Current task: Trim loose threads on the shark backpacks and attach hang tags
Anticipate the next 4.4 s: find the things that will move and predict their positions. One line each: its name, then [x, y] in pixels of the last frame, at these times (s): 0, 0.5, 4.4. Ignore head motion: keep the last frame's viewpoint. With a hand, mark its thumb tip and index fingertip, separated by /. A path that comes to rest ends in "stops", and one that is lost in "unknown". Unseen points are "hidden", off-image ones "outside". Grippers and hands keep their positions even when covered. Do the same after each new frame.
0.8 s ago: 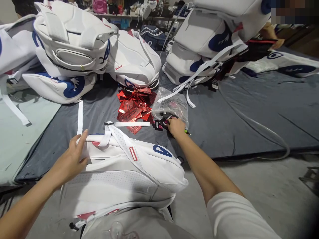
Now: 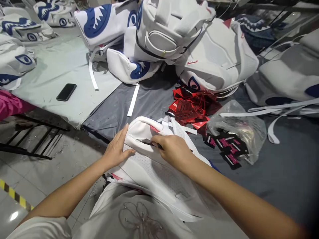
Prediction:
white shark backpack: [159, 163] [160, 162] outside
green thread trimmer: [216, 156] [181, 149] outside
black and pink hang tag: [151, 143] [144, 142] hidden
left hand: [135, 151]/[127, 125] [133, 147]/[128, 126] [224, 109]/[230, 100]
right hand: [160, 145]/[153, 146] [150, 142]/[147, 144] [309, 183]/[299, 181]

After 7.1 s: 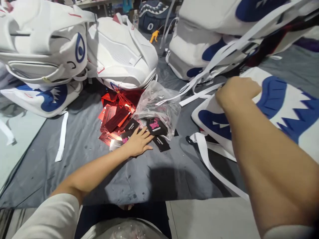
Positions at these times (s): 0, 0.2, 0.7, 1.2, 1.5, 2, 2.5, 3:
white shark backpack: [267, 119] [240, 121] stops
white shark backpack: [122, 52] [122, 52] [122, 52] [124, 52] [124, 27] outside hidden hidden
green thread trimmer: hidden hidden [179, 150] [176, 156] [176, 153] [132, 177] [71, 210] [165, 176]
pile of black and pink hang tags: [149, 133] [149, 132] [143, 136] stops
left hand: [154, 149]/[154, 137] [153, 139]/[149, 138] [132, 88]/[135, 69] [143, 87]/[143, 71] [119, 34]/[116, 27] unknown
right hand: [214, 78]/[238, 88] [180, 112]/[184, 109] [162, 138]/[158, 129] [159, 143]/[154, 134] [159, 141]/[154, 132] [125, 149]/[125, 139] [39, 207]/[47, 179] [184, 165]/[157, 163]

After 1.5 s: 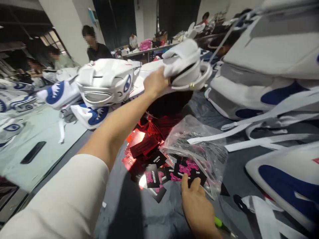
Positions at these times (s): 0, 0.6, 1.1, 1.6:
white shark backpack: [169, 73] [24, 120] outside hidden
green thread trimmer: [219, 223] [148, 227] [79, 231] outside
left hand: [163, 77]/[162, 72] outside unknown
right hand: [191, 190]/[186, 175] [147, 184]/[149, 172] [60, 211]/[74, 185] outside/[192, 232]

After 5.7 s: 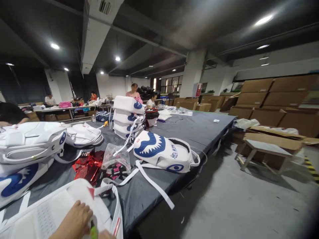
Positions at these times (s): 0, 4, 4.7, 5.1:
white shark backpack: [65, 212] outside outside outside
green thread trimmer: [93, 230] [104, 216] [104, 214] outside
right hand: [93, 236]/[94, 226] [92, 228]/[84, 214] [90, 222]/[93, 223] [81, 237]/[74, 226]

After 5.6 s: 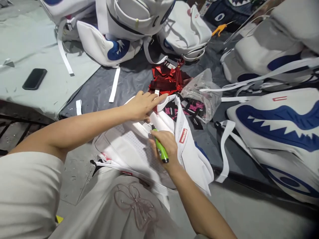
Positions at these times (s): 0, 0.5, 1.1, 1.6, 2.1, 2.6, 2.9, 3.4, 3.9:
white shark backpack: [152, 149] [149, 143] [148, 145] [148, 144] [145, 143] [146, 144] [146, 145] [151, 150] [148, 148]
green thread trimmer: [160, 147] [165, 120] [161, 118] [162, 127] [157, 127] [157, 129] [157, 129] [144, 132] [144, 130]
left hand: [150, 120]/[168, 95] [148, 118]/[166, 97] [146, 118]/[157, 96] [145, 118]/[156, 98] [143, 116]/[154, 99] [143, 116]/[154, 99] [141, 119]/[154, 98] [126, 121]/[144, 94] [123, 117]/[141, 95]
right hand: [152, 139]/[151, 132] [154, 121]/[161, 108] [156, 119]/[159, 106] [155, 128]/[149, 124] [152, 128]/[147, 124] [151, 128]/[147, 127] [148, 129]/[145, 125] [137, 131]/[135, 125] [136, 129]/[135, 123]

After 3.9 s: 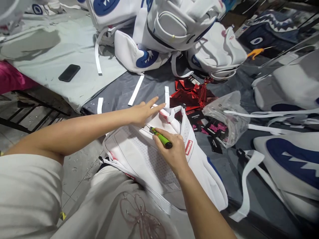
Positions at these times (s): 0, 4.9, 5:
white shark backpack: [162, 158] [188, 160] [188, 160]
green thread trimmer: [162, 139] [266, 167] [231, 162]
right hand: [155, 137]/[153, 130] [250, 152]/[238, 140] [216, 156]/[213, 155]

